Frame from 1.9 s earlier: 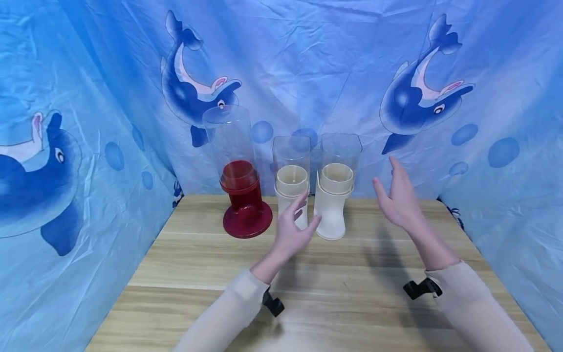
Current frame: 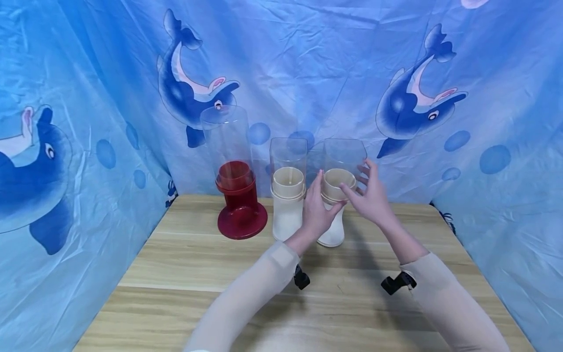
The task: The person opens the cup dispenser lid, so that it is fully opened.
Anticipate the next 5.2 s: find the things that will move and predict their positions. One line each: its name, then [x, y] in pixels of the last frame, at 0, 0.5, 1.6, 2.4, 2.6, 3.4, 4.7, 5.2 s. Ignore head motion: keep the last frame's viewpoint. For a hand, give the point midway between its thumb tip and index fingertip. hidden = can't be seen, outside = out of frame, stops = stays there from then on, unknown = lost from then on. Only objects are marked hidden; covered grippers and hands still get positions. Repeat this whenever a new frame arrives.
white cup dispenser base: [334, 206] [337, 220] [328, 245] [319, 254] stops
clear plastic dispenser lid: [343, 164] [346, 174] [339, 195] [331, 209] [329, 212] stops
left hand: [330, 185] [330, 198] [318, 223] [309, 236] [307, 239] [303, 236] [302, 231] [304, 231]
right hand: [349, 171] [354, 184] [351, 210] [342, 224] [339, 228] [340, 227] [337, 224] [338, 222]

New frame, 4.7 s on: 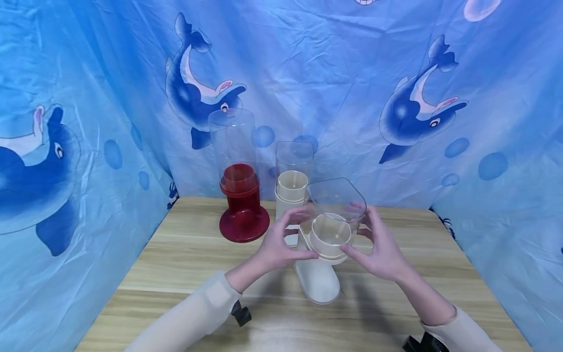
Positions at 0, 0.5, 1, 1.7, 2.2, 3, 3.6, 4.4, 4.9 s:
right hand: [343, 226] [344, 224] [344, 223] [346, 222] [346, 220] [339, 218] [339, 214] [340, 213] [333, 202]

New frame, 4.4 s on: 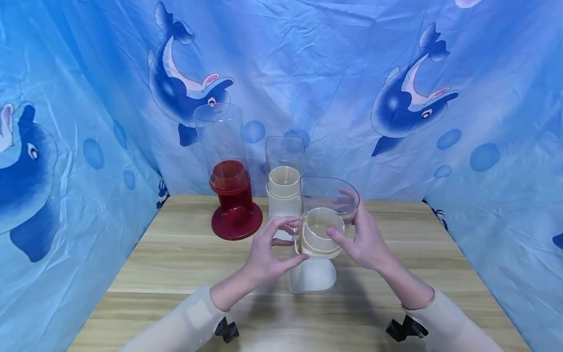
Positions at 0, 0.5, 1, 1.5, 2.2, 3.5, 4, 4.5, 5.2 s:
right hand: [331, 209] [323, 198] [316, 207] [318, 209] [319, 209] [331, 204] [324, 222] stops

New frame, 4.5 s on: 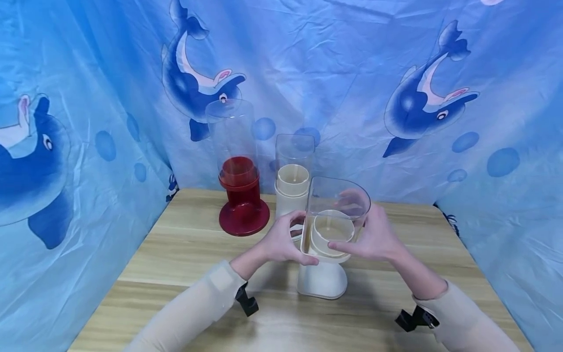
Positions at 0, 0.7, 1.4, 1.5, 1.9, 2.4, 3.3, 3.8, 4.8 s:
left hand: [311, 240] [315, 241] [316, 238] [317, 238] [314, 240] [315, 240] [316, 240] [322, 208] [327, 204]
right hand: [331, 221] [335, 221] [338, 211] [339, 213] [340, 216] [339, 214] [342, 218] [331, 237] [325, 240]

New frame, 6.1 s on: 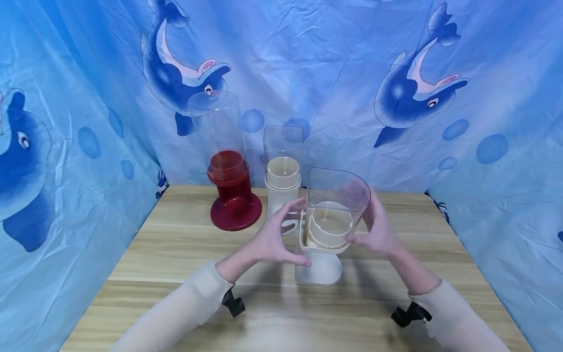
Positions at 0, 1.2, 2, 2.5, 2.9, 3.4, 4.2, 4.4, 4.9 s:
clear plastic dispenser lid: [336, 201] [332, 196] [376, 178] [392, 175] [398, 185] [401, 190] [395, 195] [395, 197] [395, 201]
right hand: [343, 210] [318, 190] [365, 150] [383, 147] [390, 154] [394, 166] [390, 173] [388, 175] [386, 178]

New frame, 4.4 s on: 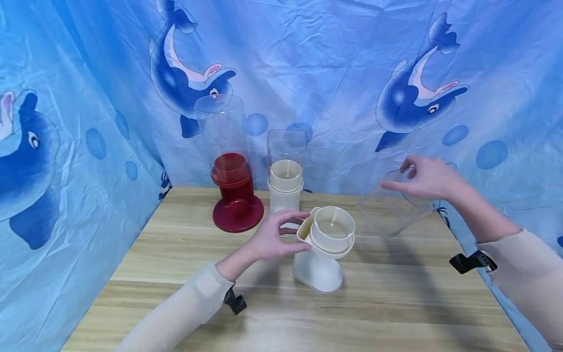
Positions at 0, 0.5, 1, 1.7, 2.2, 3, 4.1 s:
clear plastic dispenser lid: [396, 199] [396, 203] [396, 206] [392, 206] [392, 209] [390, 214] [381, 211]
left hand: [305, 233] [305, 226] [308, 226] [322, 231] [329, 224] [335, 226] [339, 225]
right hand: [390, 178] [387, 181] [387, 185] [383, 184] [384, 190] [382, 194] [376, 186]

